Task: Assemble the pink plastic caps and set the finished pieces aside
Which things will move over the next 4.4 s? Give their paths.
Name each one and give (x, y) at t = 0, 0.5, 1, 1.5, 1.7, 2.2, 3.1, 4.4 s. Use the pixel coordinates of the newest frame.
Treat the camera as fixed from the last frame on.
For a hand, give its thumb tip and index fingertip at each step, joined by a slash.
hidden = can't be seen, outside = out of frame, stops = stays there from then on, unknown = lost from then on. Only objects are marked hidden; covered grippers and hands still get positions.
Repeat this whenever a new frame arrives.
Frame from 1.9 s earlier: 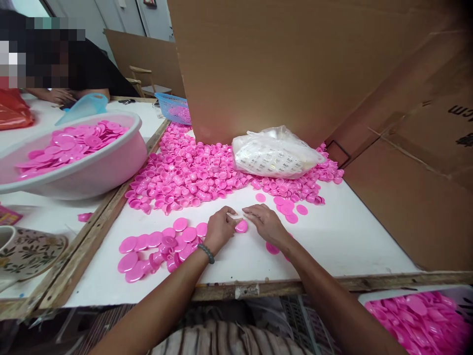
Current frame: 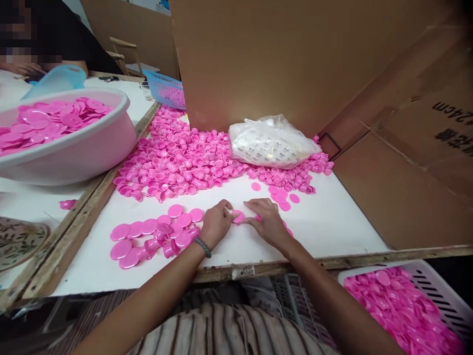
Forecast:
flat pink disc: (256, 186) (256, 186) (247, 192) (244, 197) (243, 198) (241, 197) (238, 215) (238, 226)
small pink plastic cup: hidden (250, 214) (255, 212) (254, 197) hidden hidden hidden hidden
left hand: (240, 212)/(234, 211) (216, 212)/(221, 210) (240, 216)/(239, 215) (243, 216)/(242, 211) (248, 220)/(244, 210) (243, 215)/(243, 210) (242, 211)/(231, 208) (240, 225)/(232, 217)
right hand: (247, 216)/(246, 205) (247, 218)/(251, 222) (248, 191)/(249, 199) (256, 199)/(255, 205) (249, 196)/(245, 201) (250, 201)/(243, 203) (240, 215)/(239, 216) (237, 228)/(236, 227)

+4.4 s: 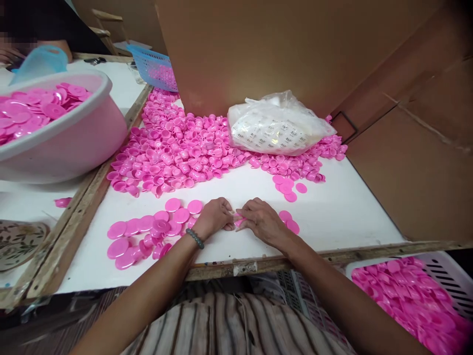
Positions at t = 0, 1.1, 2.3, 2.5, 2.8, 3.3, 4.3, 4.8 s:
flat pink disc: hidden (263, 221) (242, 208) (240, 206) (242, 207) (243, 205) (245, 214) (246, 213)
small pink plastic cup: hidden hidden (265, 184) (263, 187) (253, 196) (249, 198) hidden hidden
left hand: (240, 219)/(232, 211) (243, 221)/(239, 217) (242, 211)/(243, 208) (241, 211)/(243, 200) (241, 210)/(240, 192) (243, 210)/(242, 193) (246, 208)/(241, 206) (248, 209)/(238, 206)
right hand: (238, 223)/(237, 221) (265, 227)/(262, 223) (274, 176)/(270, 176) (264, 184)/(270, 192) (254, 197)/(257, 204) (257, 202)/(248, 206) (251, 203)/(245, 200) (245, 216)/(240, 205)

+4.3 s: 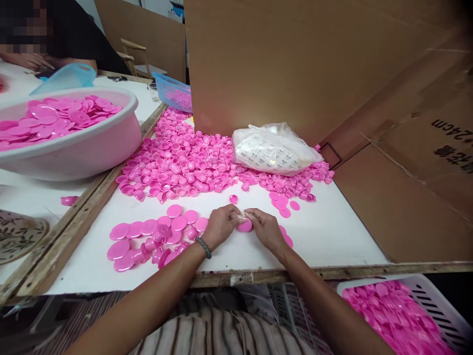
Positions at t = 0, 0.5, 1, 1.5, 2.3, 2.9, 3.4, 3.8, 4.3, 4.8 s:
small pink plastic cup: (234, 199) (234, 199) (234, 199) (234, 199) (234, 199) (234, 197) (246, 213) (243, 215) stops
left hand: (246, 219)/(241, 218) (248, 220)/(238, 217) (241, 221)/(238, 217) (247, 227)/(235, 222) (229, 222)/(228, 221) (238, 224)/(236, 213) (241, 220)/(242, 215) (240, 221)/(241, 215) (243, 218)/(237, 215) (239, 219)/(235, 215)
right hand: (251, 215)/(244, 213) (244, 227)/(240, 216) (245, 229)/(242, 219) (246, 230)/(239, 222) (277, 230)/(273, 227) (234, 201)/(232, 201) (253, 216)/(245, 220) (252, 221)/(243, 219) (247, 217)/(242, 208) (238, 223)/(236, 220)

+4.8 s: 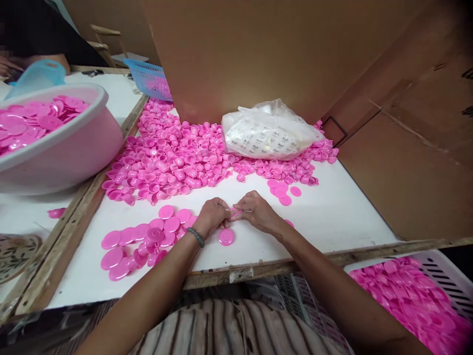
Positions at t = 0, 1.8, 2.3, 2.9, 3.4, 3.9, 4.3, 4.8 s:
small pink plastic cup: (236, 212) (238, 222) (235, 216) hidden hidden hidden hidden hidden
handful of assembled pink caps: (163, 229) (163, 229) (163, 229) (167, 234) (173, 234) (184, 225) (194, 222) (177, 224)
left hand: (235, 213)/(229, 210) (240, 227)/(231, 217) (240, 226)/(233, 212) (150, 290)/(145, 224) (156, 280)/(154, 219) (176, 255)/(185, 203) (185, 249)/(195, 208) (167, 244)/(172, 203)
right hand: (233, 218)/(232, 215) (236, 227)/(236, 214) unknown

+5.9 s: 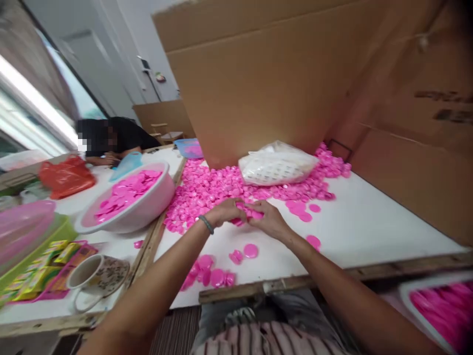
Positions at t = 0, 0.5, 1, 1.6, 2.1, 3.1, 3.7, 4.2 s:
handful of assembled pink caps: (248, 213) outside hidden hidden hidden hidden hidden hidden
handful of assembled pink caps: (214, 272) (214, 272) (214, 272) (211, 272) (227, 251) outside hidden hidden
left hand: (248, 222)/(252, 212) outside (454, 353)/(435, 287) (200, 290)/(201, 247) (227, 271)/(228, 234) outside outside (280, 202)/(280, 201)
right hand: (252, 222)/(248, 206) outside outside (243, 286)/(233, 246) (227, 278)/(228, 230) outside unknown

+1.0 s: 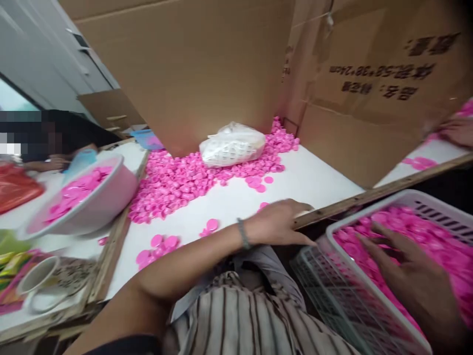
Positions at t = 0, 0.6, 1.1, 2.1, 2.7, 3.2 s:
handful of assembled pink caps: (163, 248) (174, 247) (189, 227) (376, 204) hidden hidden
left hand: (314, 246)/(315, 211) (164, 264)/(164, 229) (189, 243)/(190, 213) (355, 214)/(364, 196) (368, 253)/(361, 236) (234, 177)/(235, 176)
right hand: (367, 244)/(371, 224) (203, 251)/(193, 222) (189, 249)/(189, 209) (343, 210)/(358, 192) unknown

